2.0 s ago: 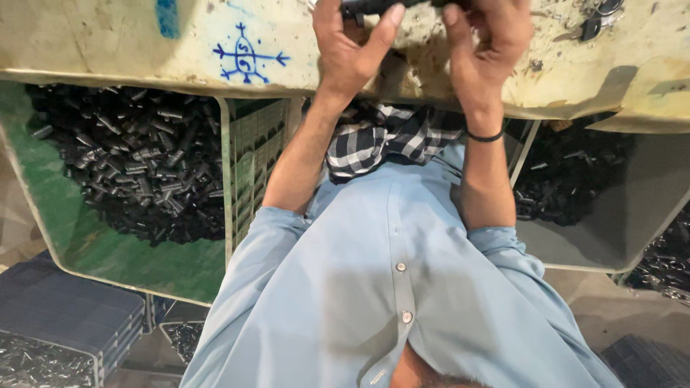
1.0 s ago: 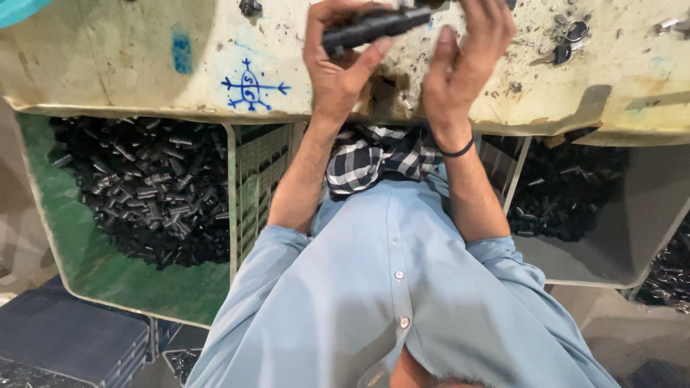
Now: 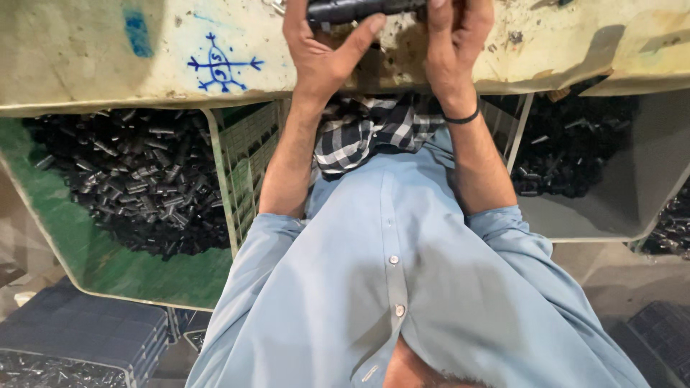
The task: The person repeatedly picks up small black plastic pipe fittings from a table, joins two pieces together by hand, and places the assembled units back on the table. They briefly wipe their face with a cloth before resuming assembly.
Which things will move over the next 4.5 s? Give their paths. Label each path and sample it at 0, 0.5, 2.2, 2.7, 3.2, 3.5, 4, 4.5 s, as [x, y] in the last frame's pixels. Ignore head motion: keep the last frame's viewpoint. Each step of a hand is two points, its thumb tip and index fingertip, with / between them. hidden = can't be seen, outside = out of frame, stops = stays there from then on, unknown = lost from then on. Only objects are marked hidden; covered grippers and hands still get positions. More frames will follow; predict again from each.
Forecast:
stack of black plastic fittings: [356, 10] [377, 3] hidden hidden hidden hidden hidden hidden
black plastic fitting: [420, 5] outside hidden hidden hidden hidden hidden hidden
black plastic fitting: hidden hidden hidden hidden [436, 90] [441, 97] [448, 108] [454, 117]
right hand: [441, 1]/outside [453, 14]/outside unknown

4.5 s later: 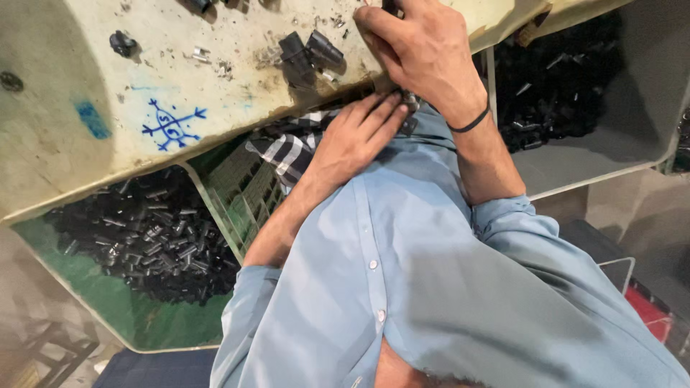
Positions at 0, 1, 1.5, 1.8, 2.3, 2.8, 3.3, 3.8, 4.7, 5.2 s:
black plastic fitting: [408, 101] [328, 47] [274, 10] [290, 13] [282, 15] [241, 13] [250, 13] [299, 19] [243, 9] [251, 2]
black plastic fitting: hidden outside outside [320, 18] outside outside outside [315, 17] outside outside
black plastic fitting: hidden hidden hidden hidden hidden outside outside [336, 10] outside outside
left hand: [383, 133]/[401, 106] [302, 33]/[300, 2] [278, 25]/outside [286, 19]/outside [294, 20]/outside [254, 24]/outside [262, 20]/outside [306, 32]/[295, 1] [273, 1]/outside outside
right hand: [375, 32]/[367, 15] [347, 2]/outside [321, 6]/outside [318, 25]/outside [319, 13]/outside [321, 4]/outside outside outside [303, 17]/outside [310, 23]/outside

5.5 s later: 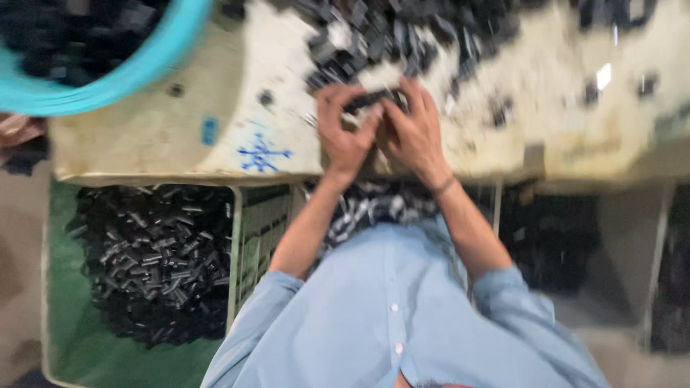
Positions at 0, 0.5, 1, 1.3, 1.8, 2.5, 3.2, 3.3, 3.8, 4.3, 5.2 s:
black plastic fitting: [357, 103] [356, 110] [365, 111] [369, 110] [370, 111] [370, 112] [377, 115] [382, 116] [381, 126] [355, 109] [364, 114]
black plastic fitting: [369, 99] [369, 105] [379, 108] [382, 108] [383, 109] [384, 109] [391, 114] [395, 116] [394, 128] [371, 103] [377, 111]
black plastic fitting: [381, 95] [383, 102] [392, 107] [395, 107] [397, 107] [398, 107] [402, 114] [405, 117] hidden hidden hidden
black plastic fitting: [400, 101] [412, 97] [425, 103] [392, 158] [389, 279] [399, 276] [422, 116] [422, 119] [414, 133] [392, 97] [398, 108]
black plastic fitting: hidden hidden hidden hidden hidden hidden hidden hidden hidden [420, 58] [426, 106]
left hand: [377, 110]/[357, 92] [380, 115]/[364, 96] [386, 120]/[372, 100] [392, 119]/[376, 96] [392, 120]/[378, 98] [392, 121]/[379, 99] [398, 126]/[388, 100] [401, 131]/[392, 103] [406, 145]/[396, 117] [382, 112]/[366, 96] [393, 121]/[378, 101]
right hand: [383, 123]/[386, 99] [409, 106]/[418, 84] [421, 111]/[438, 98] [394, 173]/[381, 161] [403, 289]/[379, 283] [389, 270]/[373, 277] [427, 118]/[431, 106] [425, 120]/[427, 111] [429, 115]/[429, 136] [412, 78]/[404, 58] [419, 119]/[434, 94]

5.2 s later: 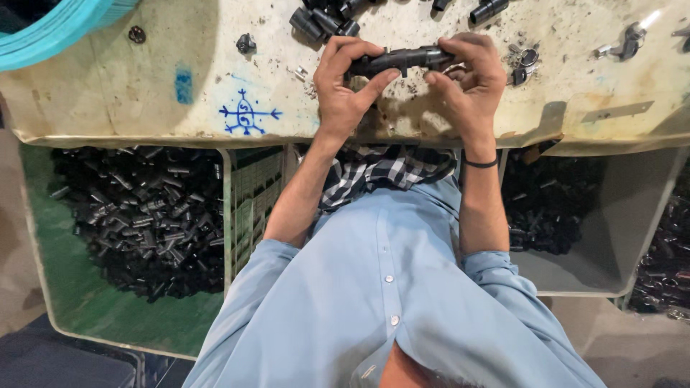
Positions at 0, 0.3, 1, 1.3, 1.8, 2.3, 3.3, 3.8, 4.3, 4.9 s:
black plastic fitting: [362, 67] [378, 74] [282, 119] hidden hidden hidden hidden hidden hidden hidden
black plastic fitting: [378, 64] [393, 74] [295, 115] hidden hidden hidden hidden hidden hidden hidden
black plastic fitting: [403, 59] [414, 75] [315, 111] hidden hidden hidden hidden hidden hidden hidden
black plastic fitting: [436, 56] [436, 75] [338, 107] hidden hidden hidden hidden hidden hidden hidden
black plastic fitting: hidden hidden hidden hidden hidden hidden [387, 38] [396, 45] [357, 56] [319, 55]
black plastic fitting: hidden hidden hidden hidden hidden hidden [439, 42] [424, 57] [379, 61] [344, 58]
left hand: [396, 75]/[379, 51] [406, 86]/[395, 62] [292, 117]/[281, 109] [108, 215]/[62, 237] [316, 70]/[310, 36] [362, 29]/outside [386, 58]/[384, 26] [395, 61]/[393, 45] [383, 71]/[361, 45] [345, 70]/[320, 50]
right hand: [426, 73]/[445, 41] [439, 58]/[435, 52] [326, 105]/[334, 84] [228, 194]/[193, 172] [361, 73]/[339, 40] [378, 61]/[378, 29] [439, 60]/[455, 36] [424, 69]/[438, 53] [424, 55]/[427, 35] [402, 56]/[394, 45]

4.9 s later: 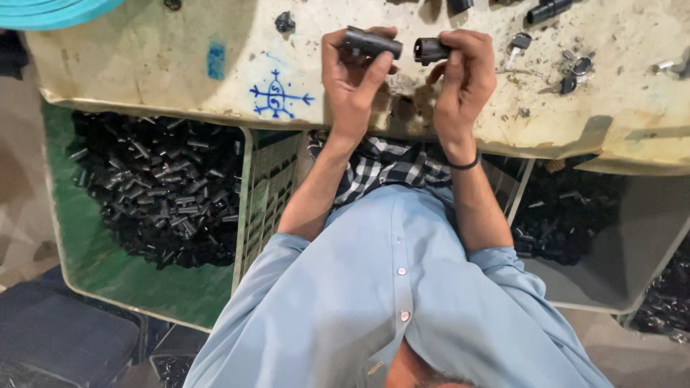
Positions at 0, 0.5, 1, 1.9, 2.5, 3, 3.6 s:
black plastic fitting: [361, 42] [387, 52] [362, 46] [366, 44] [379, 50] [361, 42] [354, 42]
black plastic fitting: [387, 47] [409, 62] [387, 51] [391, 51] [402, 61] [384, 49] [380, 48]
black plastic fitting: [431, 50] [428, 73] [413, 61] [411, 60] [423, 72] [405, 57] [401, 55]
black plastic fitting: hidden hidden hidden [434, 75] [437, 89] [428, 67] [424, 66]
black plastic fitting: hidden hidden hidden hidden hidden [473, 15] [467, 64]
left hand: [386, 61]/[362, 36] [422, 81]/[392, 47] [405, 66]/[369, 41] [404, 69]/[373, 39] [426, 89]/[385, 44] [413, 71]/[367, 36] [404, 70]/[363, 36]
right hand: [448, 52]/[442, 39] [443, 70]/[448, 49] [450, 6]/outside [430, 81]/[450, 58] [461, 56]/[449, 42] [466, 22]/[484, 0] [447, 76]/[472, 43]

